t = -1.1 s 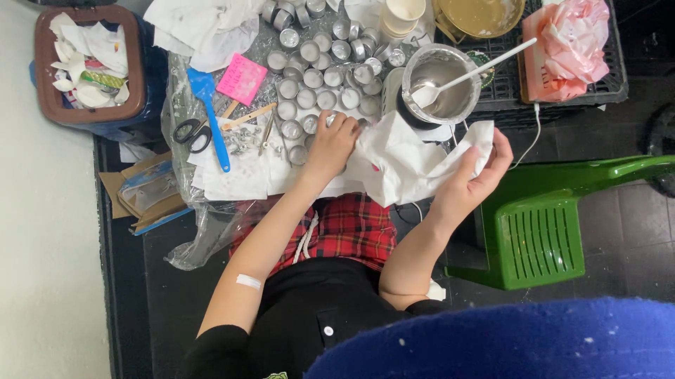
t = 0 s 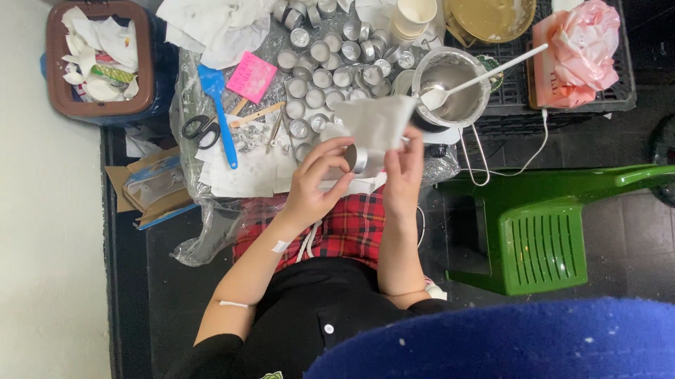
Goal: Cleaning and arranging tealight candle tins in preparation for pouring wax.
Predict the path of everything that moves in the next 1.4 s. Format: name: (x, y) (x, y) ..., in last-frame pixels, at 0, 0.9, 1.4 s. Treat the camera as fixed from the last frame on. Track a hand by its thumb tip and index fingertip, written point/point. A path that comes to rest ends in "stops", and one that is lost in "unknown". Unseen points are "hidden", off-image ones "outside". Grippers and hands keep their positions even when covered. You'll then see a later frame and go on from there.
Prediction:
white paper towel: (373, 128) (352, 170) (365, 176)
small aluminum tealight tin: (355, 159) (336, 148) (341, 145)
left hand: (350, 175)/(342, 170) (338, 165)/(333, 163) (344, 161)/(339, 158)
right hand: (395, 147)/(400, 131) (353, 153)/(354, 144) (366, 149)/(370, 138)

